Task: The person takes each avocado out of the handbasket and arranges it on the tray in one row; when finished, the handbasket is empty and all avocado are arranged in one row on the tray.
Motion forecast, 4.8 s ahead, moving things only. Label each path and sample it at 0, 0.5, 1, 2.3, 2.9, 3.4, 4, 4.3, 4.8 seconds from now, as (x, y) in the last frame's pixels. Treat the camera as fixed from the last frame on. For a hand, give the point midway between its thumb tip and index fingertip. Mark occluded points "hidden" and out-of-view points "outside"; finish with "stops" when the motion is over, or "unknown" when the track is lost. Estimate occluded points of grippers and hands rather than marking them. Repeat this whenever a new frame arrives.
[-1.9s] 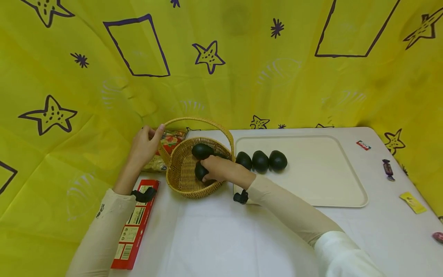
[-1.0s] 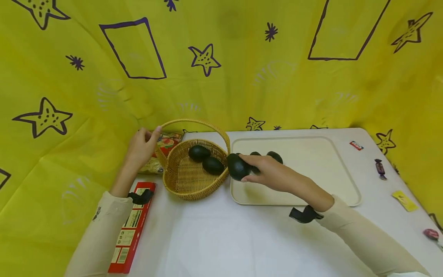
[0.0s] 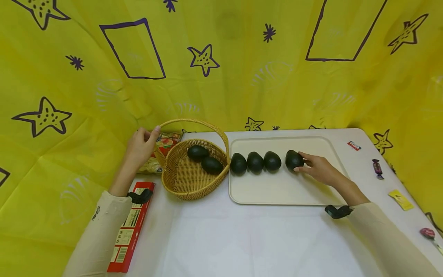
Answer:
right hand: (300, 160) (294, 161) (296, 160) (214, 169) (203, 161) (210, 165) (205, 166) (212, 162) (215, 168)

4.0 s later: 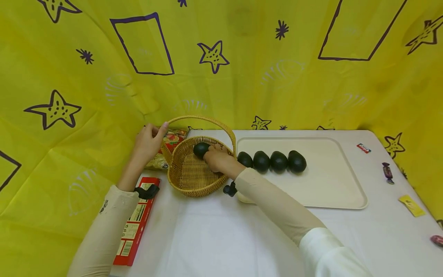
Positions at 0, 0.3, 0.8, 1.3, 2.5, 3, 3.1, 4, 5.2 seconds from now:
dark green avocado: (215, 163) (216, 163) (217, 165) (215, 166) (218, 161) (265, 157) (278, 153) (321, 163) (315, 163)
right hand: (211, 164) (218, 160) (221, 166) (219, 170) (223, 162) (272, 158) (284, 155) (326, 161) (320, 162)

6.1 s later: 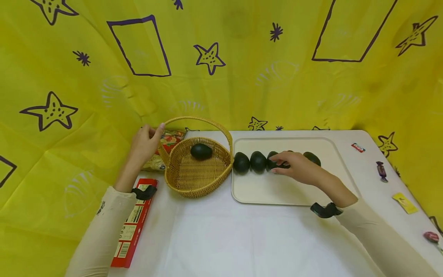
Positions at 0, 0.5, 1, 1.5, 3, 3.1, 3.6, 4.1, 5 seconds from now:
dark green avocado: (201, 152) (201, 152) (201, 152) hidden (201, 159) stops
right hand: (275, 166) (218, 172) (192, 162) (191, 156) (203, 155) (204, 153) (205, 157) (211, 161) (205, 163)

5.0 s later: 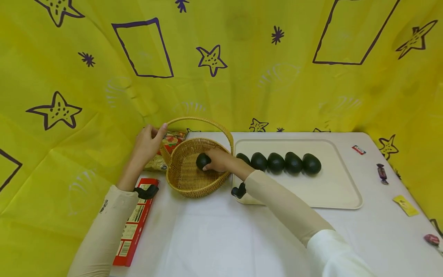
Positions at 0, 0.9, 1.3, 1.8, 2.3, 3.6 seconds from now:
dark green avocado: (204, 162) (234, 168) (278, 158) (330, 156) (333, 163) (330, 162)
right hand: (206, 164) (241, 169) (287, 160) (338, 158) (339, 163) (337, 163)

